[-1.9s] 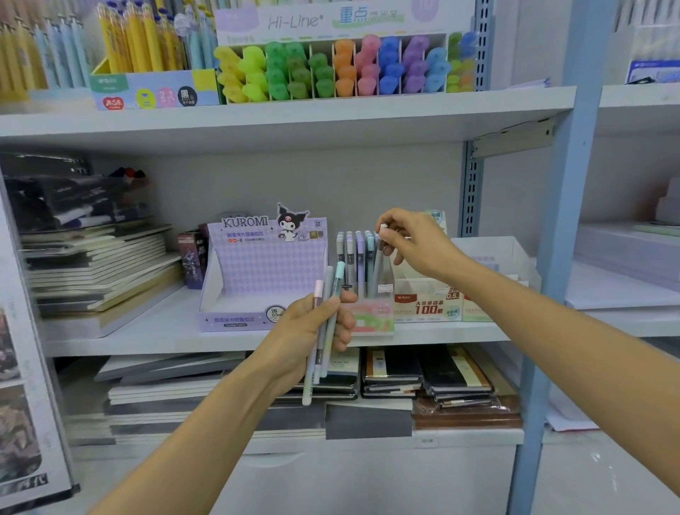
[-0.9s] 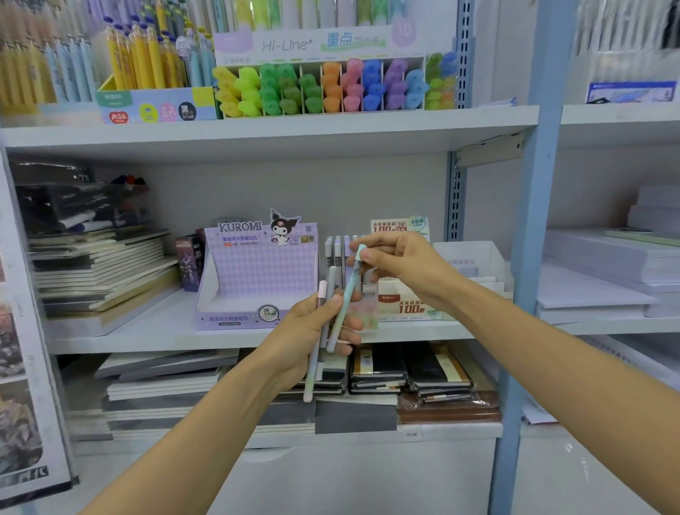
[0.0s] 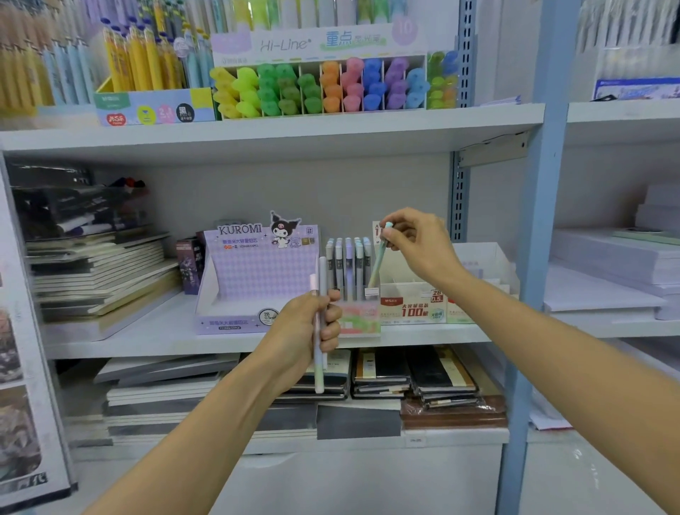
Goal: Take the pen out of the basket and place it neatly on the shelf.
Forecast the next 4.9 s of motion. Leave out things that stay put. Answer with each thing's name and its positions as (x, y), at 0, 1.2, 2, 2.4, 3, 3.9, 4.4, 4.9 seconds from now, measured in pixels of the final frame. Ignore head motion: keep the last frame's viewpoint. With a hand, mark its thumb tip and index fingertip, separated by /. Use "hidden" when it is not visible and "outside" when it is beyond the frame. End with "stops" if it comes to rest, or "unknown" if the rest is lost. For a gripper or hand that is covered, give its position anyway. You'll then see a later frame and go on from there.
mint green pen: (379, 258) hidden hidden (368, 273) stops
lavender-grey pen: (323, 313) (348, 286) (341, 307) (339, 256) (340, 267) hidden hidden hidden
pink-capped pen: (317, 333) (316, 333) (287, 309) (291, 306) (287, 305) (320, 294) (338, 277) (351, 267)
left hand: (325, 297)/(338, 297) (336, 301)/(354, 309) (326, 283)/(328, 284) (300, 281)/(313, 284) (294, 307)/(312, 304) (329, 308)/(333, 303) (339, 294)/(338, 289) (326, 322)/(328, 277)
right hand: (385, 231)/(381, 225) (357, 254)/(356, 254) (349, 263)/(336, 260) (353, 220)/(349, 221) (345, 246)/(341, 243) (327, 255)/(321, 250) (355, 238)/(342, 231) (365, 234)/(360, 232)

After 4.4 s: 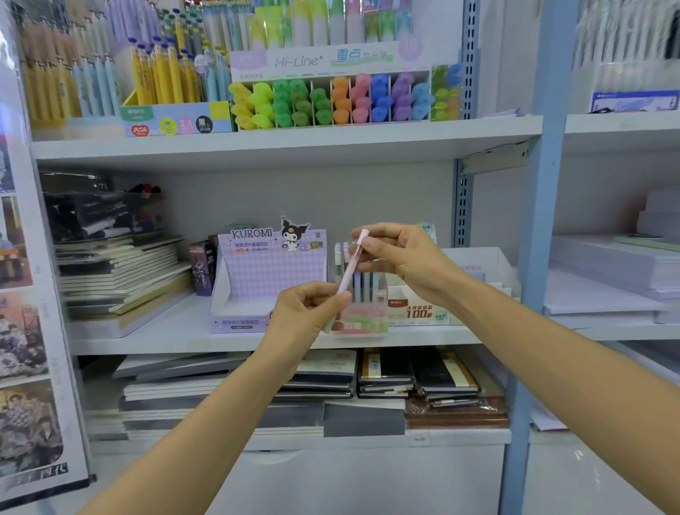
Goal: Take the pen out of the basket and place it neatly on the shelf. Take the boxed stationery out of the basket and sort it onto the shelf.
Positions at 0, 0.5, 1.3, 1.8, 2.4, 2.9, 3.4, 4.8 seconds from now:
pink-capped pen: (346, 278) (359, 270) (352, 275) (348, 282) hidden hidden hidden hidden
left hand: (348, 294)/(347, 290) (335, 322)/(337, 279) (334, 328)/(338, 282) (335, 329)/(339, 281) outside outside outside outside
right hand: (363, 242)/(351, 235) (372, 238)/(367, 237) (351, 245)/(348, 245) (347, 261)/(345, 246) outside outside outside outside

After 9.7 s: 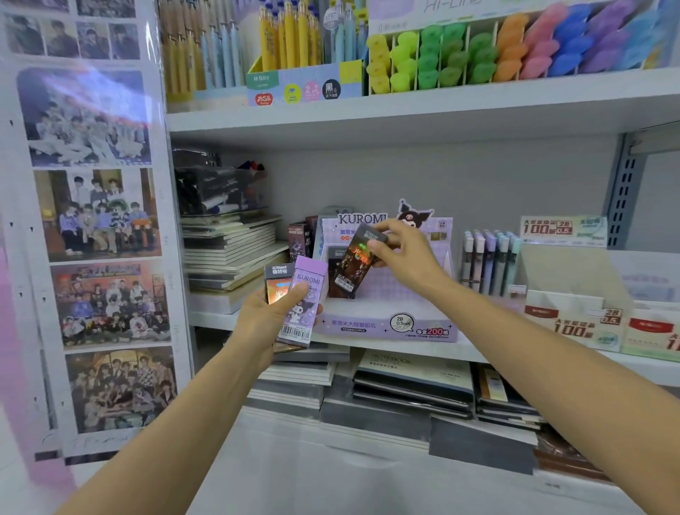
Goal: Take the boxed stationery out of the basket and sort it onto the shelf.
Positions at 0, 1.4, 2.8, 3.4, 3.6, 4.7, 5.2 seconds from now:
lilac Kuromi lead box: (303, 302) (318, 304) (374, 274) (373, 284) stops
dark holographic lead box: (357, 259) (341, 271) (341, 271) (341, 271) (341, 271) hidden hidden
orange holographic lead box: (279, 301) (295, 299) (334, 307) (356, 272) (372, 253) (340, 279) (341, 281)
left hand: (310, 287)/(308, 288) (327, 290)/(323, 287) (343, 292)/(348, 286) (337, 292)/(331, 279) (335, 337)/(339, 302) (335, 355)/(342, 307) (375, 432)/(380, 421)
right hand: (373, 243)/(370, 234) (350, 246)/(349, 235) (377, 260)/(374, 246) (374, 245)/(372, 244) (391, 230)/(392, 228) (345, 260)/(344, 250) (411, 389)/(407, 385)

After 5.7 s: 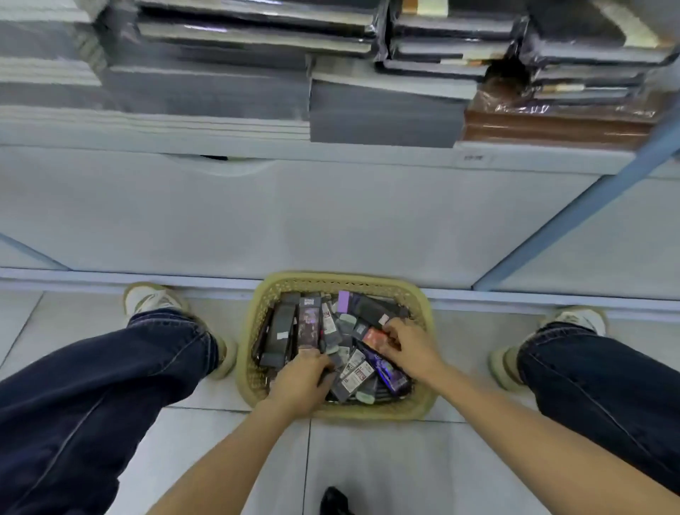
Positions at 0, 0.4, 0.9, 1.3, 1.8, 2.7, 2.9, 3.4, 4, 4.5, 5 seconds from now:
orange holographic lead box with black back: (372, 312) (372, 312) (372, 312) (372, 312) (375, 325) (353, 300) (358, 289) (362, 284) hidden hidden hidden
orange holographic lead box: hidden hidden hidden hidden hidden (331, 311) (311, 299) (267, 298) outside outside outside
orange holographic lead box: (376, 341) (373, 368) (374, 371) (338, 342) (321, 346) (297, 301) hidden hidden hidden hidden hidden
left hand: (335, 371)/(334, 362) (339, 365)/(339, 354) (344, 366)/(341, 361) (344, 327)/(349, 326) (334, 333)/(334, 337) (335, 294)/(340, 293) (317, 277)/(317, 274) (302, 267)/(285, 258) unknown
right hand: (378, 344)/(382, 333) (367, 370)/(382, 358) (371, 375)/(376, 357) (343, 343)/(338, 335) (372, 346)/(381, 316) (329, 319)/(327, 296) (333, 308)/(347, 270) (347, 287)/(337, 270) unknown

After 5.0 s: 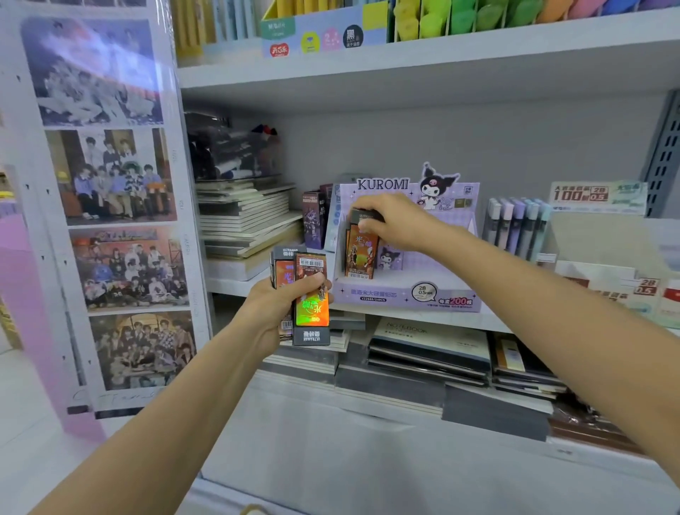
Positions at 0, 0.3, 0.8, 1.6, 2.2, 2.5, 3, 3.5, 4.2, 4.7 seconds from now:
orange holographic lead box: (311, 299) (320, 301) (372, 314) (431, 324) (365, 245) (360, 247) (359, 251) (363, 240) (363, 240) hidden
orange holographic lead box: (284, 281) (294, 284) (334, 305) (333, 298) (308, 293) (314, 294) (319, 293) (350, 293) (375, 249) (359, 252)
dark purple holographic lead box: hidden hidden hidden hidden (279, 293) (288, 293) (293, 300) (324, 301) (308, 298) (313, 298)
left hand: (324, 279)/(319, 276) (332, 280)/(327, 274) (376, 303)/(371, 298) (360, 276)/(360, 285) (315, 281)/(315, 280) (322, 283)/(319, 281) (326, 283)/(322, 281) (358, 280)/(357, 280) (317, 280)/(320, 277) (324, 283)/(323, 278)
right hand: (359, 222)/(352, 214) (356, 224)/(355, 215) (370, 259)/(366, 250) (405, 293)/(400, 273) (370, 240)/(385, 228) (365, 239)/(374, 223) (361, 233)/(357, 215) (360, 260)/(357, 251) (383, 233)/(386, 224) (365, 233)/(360, 216)

